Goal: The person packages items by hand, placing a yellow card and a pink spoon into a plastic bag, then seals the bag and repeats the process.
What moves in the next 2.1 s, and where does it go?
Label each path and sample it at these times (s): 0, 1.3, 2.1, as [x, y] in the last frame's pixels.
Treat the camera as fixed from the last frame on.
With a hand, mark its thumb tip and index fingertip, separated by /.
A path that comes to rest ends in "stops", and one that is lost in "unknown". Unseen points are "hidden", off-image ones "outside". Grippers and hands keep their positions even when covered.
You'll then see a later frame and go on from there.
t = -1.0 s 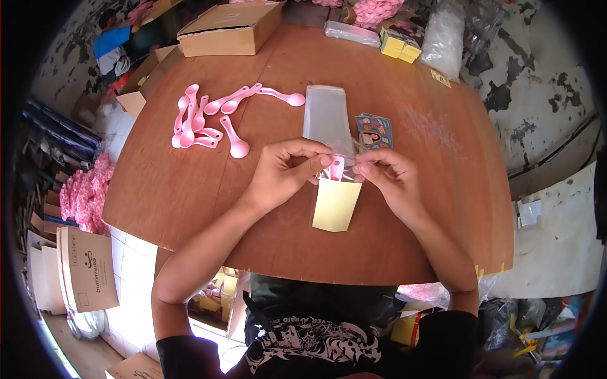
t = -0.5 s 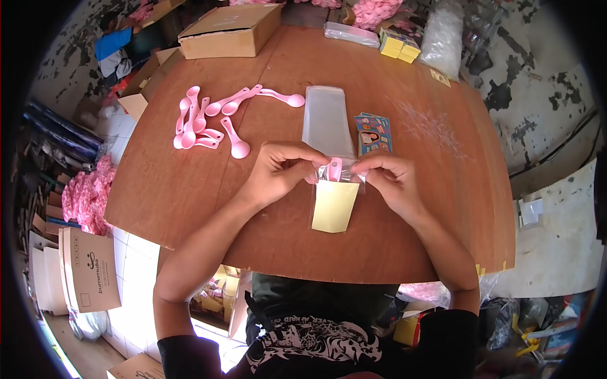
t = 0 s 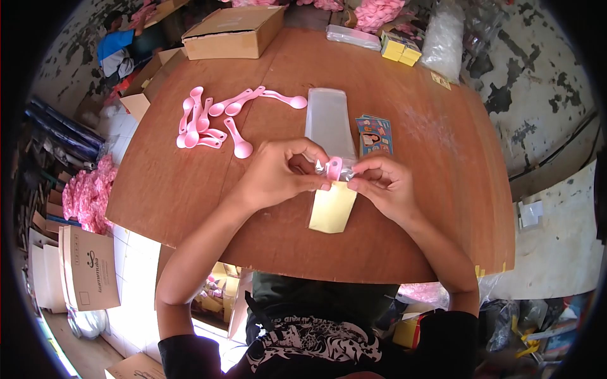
empty clear plastic bag: hidden [308, 170] [294, 196]
yellow card with blue printed front: [376, 139] [376, 142] [350, 139]
left hand: [326, 180]/[324, 167] [320, 140]/[323, 131] [326, 162]/[330, 144]
right hand: [356, 174]/[355, 164] [380, 155]/[383, 147] [382, 120]/[380, 116]

